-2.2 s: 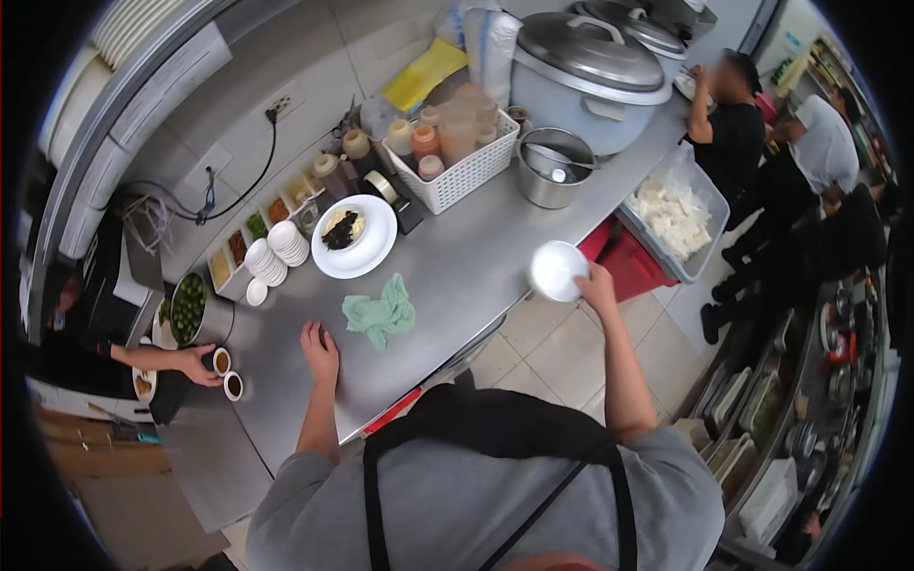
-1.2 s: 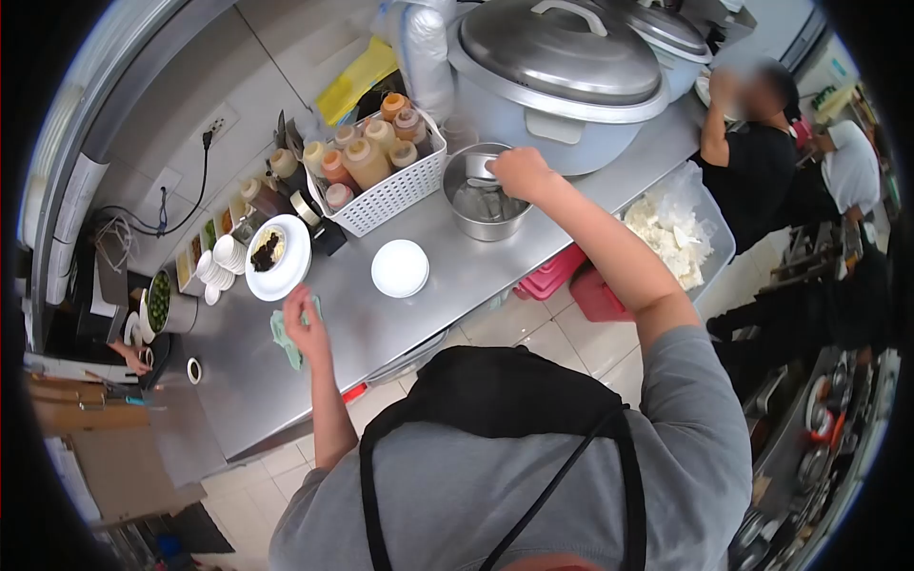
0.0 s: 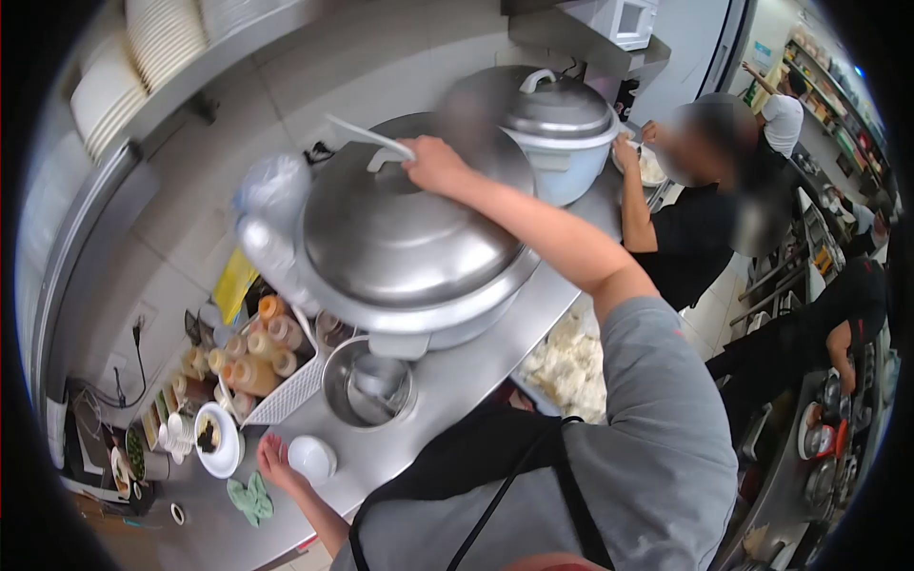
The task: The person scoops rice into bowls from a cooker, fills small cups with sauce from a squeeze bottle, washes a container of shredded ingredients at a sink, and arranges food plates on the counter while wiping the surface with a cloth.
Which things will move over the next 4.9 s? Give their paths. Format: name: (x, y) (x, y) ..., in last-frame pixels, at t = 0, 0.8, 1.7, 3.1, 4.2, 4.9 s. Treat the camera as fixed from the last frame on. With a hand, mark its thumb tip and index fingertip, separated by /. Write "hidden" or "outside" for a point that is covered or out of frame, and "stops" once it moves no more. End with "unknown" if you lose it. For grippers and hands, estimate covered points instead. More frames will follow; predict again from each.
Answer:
white plastic rice paddle: (383, 141) (492, 51) (406, 123) (374, 165) (368, 196) (376, 161)
domed steel rice cooker lid: (414, 211) (497, 110) (504, 109) stops
left hand: (263, 445)/(265, 437) (266, 448)/(268, 442) (409, 304)/(388, 287) (403, 303)/(386, 307) (405, 306)/(388, 311) (360, 301)/(320, 276)
right hand: (406, 165)/(397, 145) (497, 71)/(505, 66) (399, 140)/(389, 142) (376, 185)/(376, 186) (368, 221)/(371, 223) (374, 175)/(376, 174)

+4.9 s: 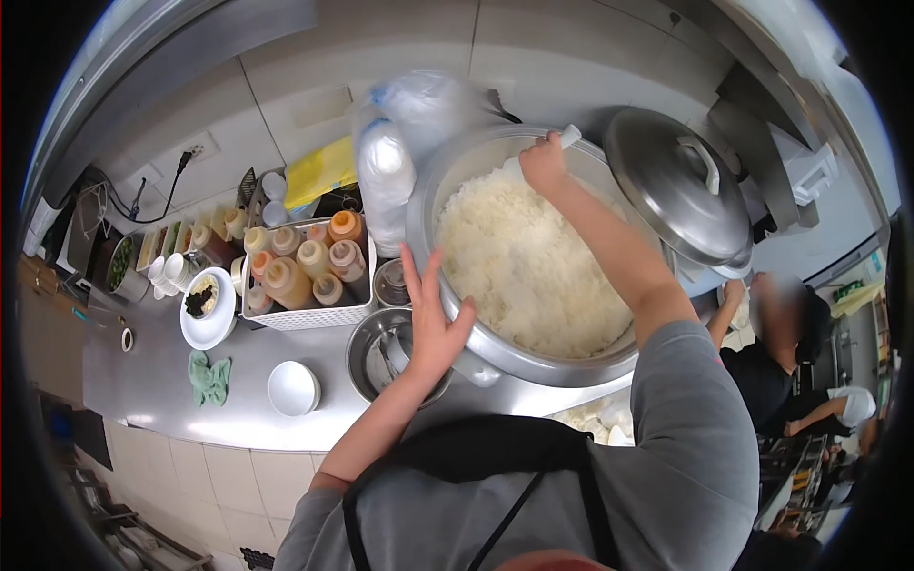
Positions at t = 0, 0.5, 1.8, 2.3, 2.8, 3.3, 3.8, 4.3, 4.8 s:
white plastic rice paddle: (543, 151) (513, 164) (530, 281) (543, 151) (550, 169) (533, 258) (524, 170) (521, 214) (565, 165)
right hand: (533, 164)/(535, 164) (504, 180)/(505, 182) (543, 310)/(541, 313) (539, 166)/(544, 167) (542, 187)/(544, 188) (529, 281)/(521, 286) (524, 178)/(522, 178) (511, 234)/(508, 235) (572, 173)/(566, 173)

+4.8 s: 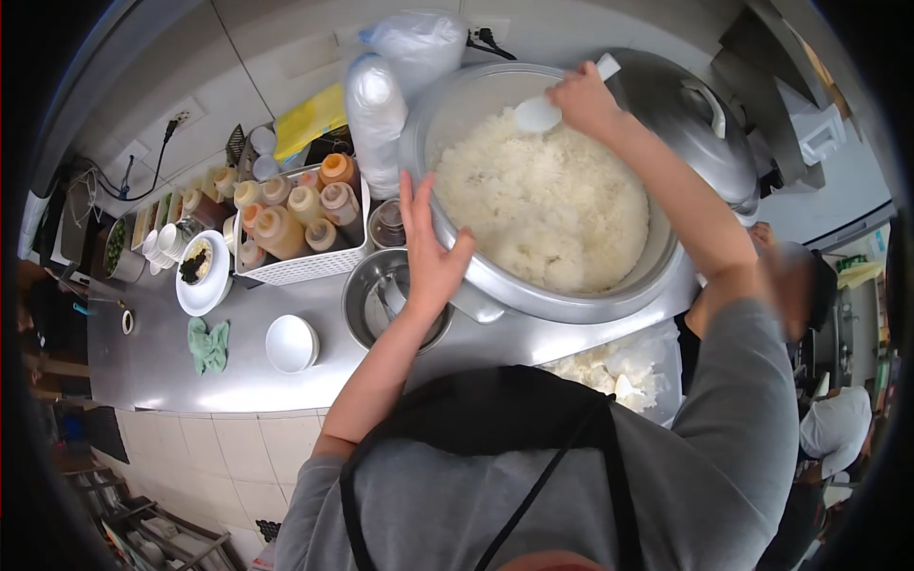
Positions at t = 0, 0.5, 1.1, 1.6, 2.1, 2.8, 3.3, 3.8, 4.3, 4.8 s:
white plastic rice paddle: (564, 97) (575, 122) (560, 89) (546, 135) (553, 135) (521, 140) (608, 200) (538, 144) (553, 227) (512, 114)
right hand: (571, 105)/(565, 105) (563, 137)/(562, 137) (557, 96)/(555, 96) (535, 155)/(531, 156) (564, 136)/(561, 142) (513, 153)/(509, 156) (607, 204)/(609, 197) (533, 157)/(535, 157) (556, 233)/(555, 226) (508, 118)/(510, 114)

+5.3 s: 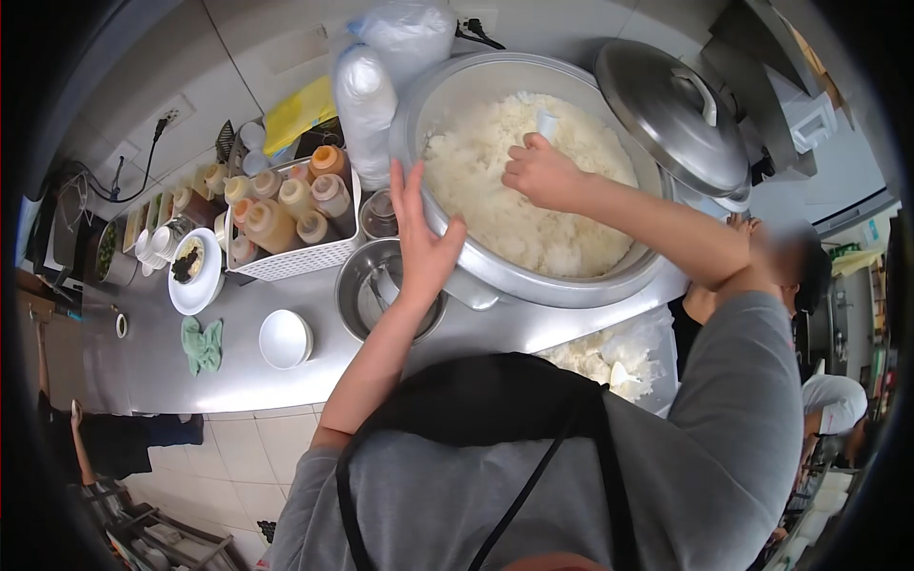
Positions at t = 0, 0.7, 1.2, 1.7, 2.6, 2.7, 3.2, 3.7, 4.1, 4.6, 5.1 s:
small white bowl: (284, 338) (284, 338) (286, 340) (299, 329) (272, 274) (309, 244) (549, 164) (507, 142) (502, 148) (496, 156) (496, 148)
white plastic rice paddle: (536, 161) (497, 159) (575, 137) (540, 167) (555, 232) (569, 237) (623, 134) (621, 86) (563, 195) (538, 217) (611, 238)
left hand: (456, 219)/(421, 164) (458, 216)/(422, 165) (265, 307)/(255, 299) (272, 328)/(266, 324) (214, 279)/(259, 224) (237, 243)/(299, 190) (499, 121)/(532, 124) (449, 109)/(492, 108) unknown
right hand: (529, 180)/(528, 181) (482, 182)/(475, 182) (566, 161)/(547, 151) (550, 172)/(539, 169) (557, 240)/(544, 232) (571, 244)/(558, 234) (621, 143)/(611, 125) (633, 95)/(616, 80) (572, 206)/(565, 207) (543, 231)/(529, 226) (608, 243)/(596, 230)

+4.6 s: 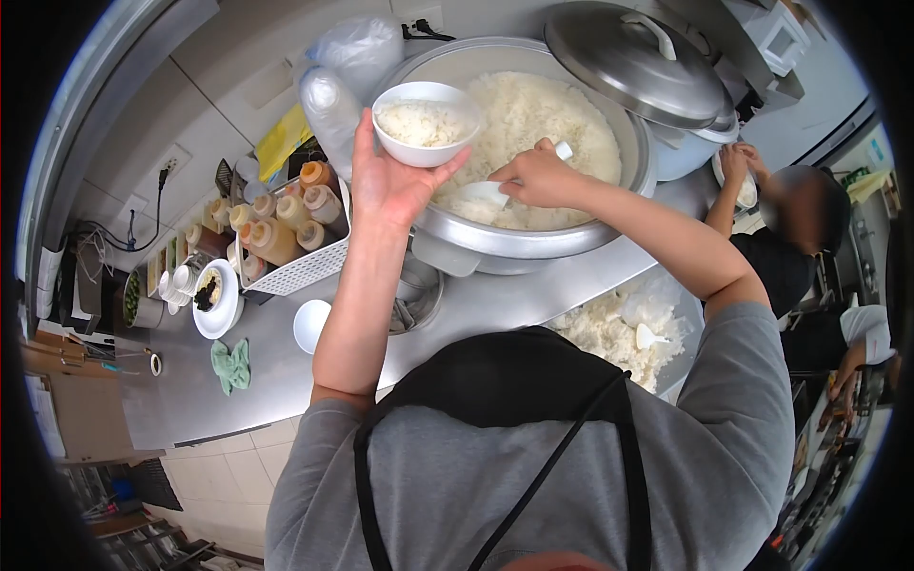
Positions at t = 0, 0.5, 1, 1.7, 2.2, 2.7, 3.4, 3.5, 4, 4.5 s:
small white bowl: (426, 124) (421, 114) (457, 103) (444, 103) (423, 97) (415, 107) (234, 227) (216, 259) (233, 368) (247, 339)
white plastic rice paddle: (507, 181) (579, 183) (532, 78) (535, 66) (509, 21) (483, 43) (346, 167) (314, 194) (479, 54) (511, 128)
left hand: (367, 113)/(416, 103) (356, 110)/(404, 96) (397, 97)/(447, 83) (386, 99)/(439, 84) (366, 87)/(419, 75) (354, 91)/(412, 78) (217, 235)/(254, 180) (206, 260)/(238, 209) (240, 370)/(248, 347) (267, 351)/(283, 352)
right hand: (515, 192)/(502, 191) (576, 189)/(564, 179) (530, 87)/(517, 70) (550, 95)/(518, 77) (556, 41)/(491, 29) (523, 68)/(452, 57) (336, 174)/(277, 160) (312, 195)/(257, 191) (485, 52)/(473, 34) (518, 137)/(504, 136)

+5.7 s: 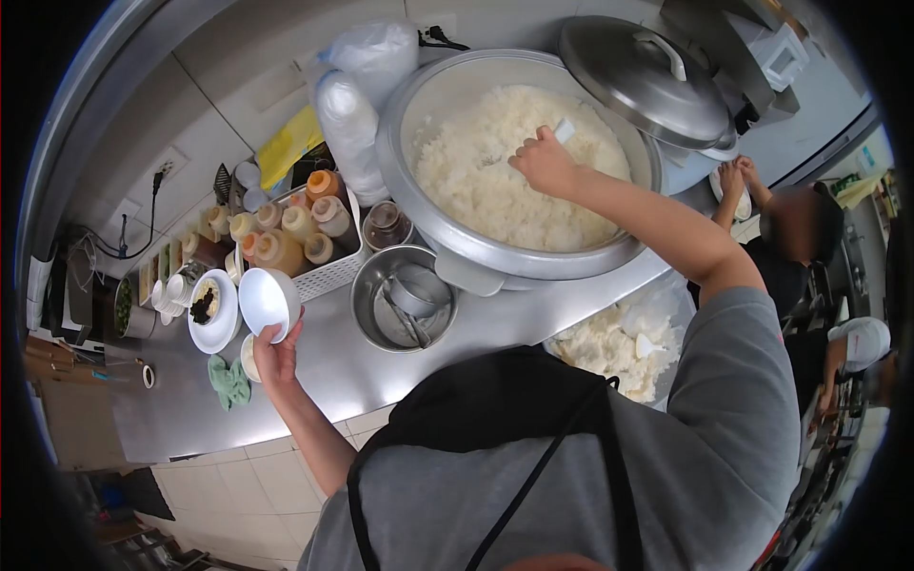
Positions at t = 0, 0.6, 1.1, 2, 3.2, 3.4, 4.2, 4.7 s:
small white bowl: (269, 304) (273, 249) (409, 140) (471, 107) (439, 105) (433, 105) (495, 129) (500, 135)
white plastic rice paddle: (534, 148) (530, 195) (578, 157) (537, 58) (496, 189) (526, 209) (605, 88) (595, 92)
left hand: (277, 327)/(270, 303) (238, 267)/(261, 222) (359, 136)/(388, 120) (427, 87)/(459, 80) unknown
right hand: (534, 169)/(528, 169) (520, 208)/(510, 205) (575, 164)/(563, 157) (537, 60)/(532, 49) (486, 196)/(479, 188) (522, 216)/(512, 208) (608, 94)/(602, 76) (596, 96)/(568, 67)

